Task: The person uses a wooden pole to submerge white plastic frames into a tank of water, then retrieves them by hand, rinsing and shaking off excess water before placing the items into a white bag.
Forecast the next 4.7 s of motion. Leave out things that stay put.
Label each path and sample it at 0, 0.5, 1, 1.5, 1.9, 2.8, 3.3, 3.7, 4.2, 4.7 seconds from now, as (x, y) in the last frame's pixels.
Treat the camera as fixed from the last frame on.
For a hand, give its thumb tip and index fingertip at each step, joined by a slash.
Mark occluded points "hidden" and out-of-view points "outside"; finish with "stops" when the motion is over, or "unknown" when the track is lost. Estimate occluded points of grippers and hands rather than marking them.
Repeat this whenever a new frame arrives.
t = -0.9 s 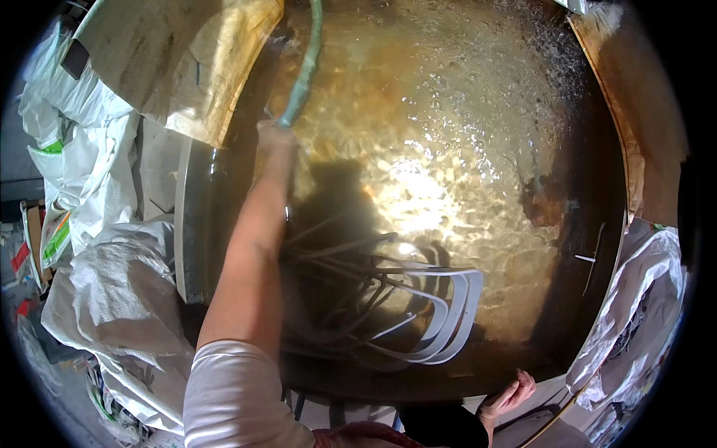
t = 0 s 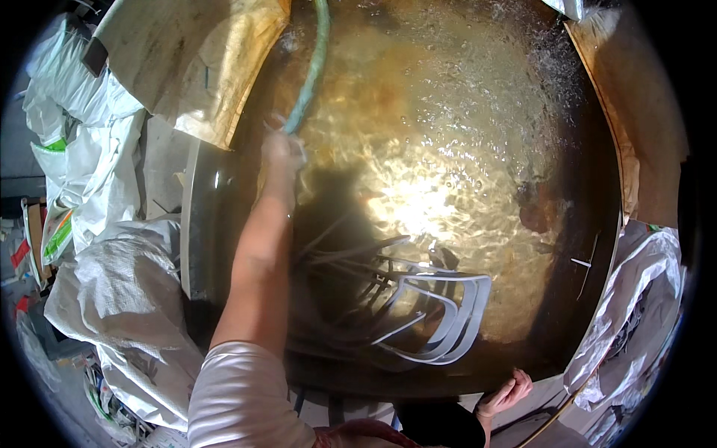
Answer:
white woven bag of plastic frames: (125, 319) (125, 319) (125, 319) (125, 319) (125, 319) (125, 319) (125, 319) (125, 319) (124, 363) (123, 366)
thin gray plastic scrap: hidden (304, 133) (304, 133) (286, 146) (320, 137) hidden hidden hidden hidden hidden
left hand: (286, 131)/(291, 129) (286, 147)/(286, 140) (284, 163)/(291, 166) (293, 159)/(286, 154) (319, 184)/(310, 173) (294, 438)/(270, 394) (197, 381)/(164, 326) (109, 349)/(86, 340) (122, 366)/(121, 358) (143, 394)/(143, 386)
right hand: (513, 380)/(513, 373) (512, 379)/(512, 372) (515, 377)/(515, 369) (508, 374)/(510, 370) (502, 362)/(502, 360) (505, 343)/(507, 341) (524, 342)/(531, 336) (438, 346)/(454, 324) (177, 369)/(208, 370) outside/(290, 424)

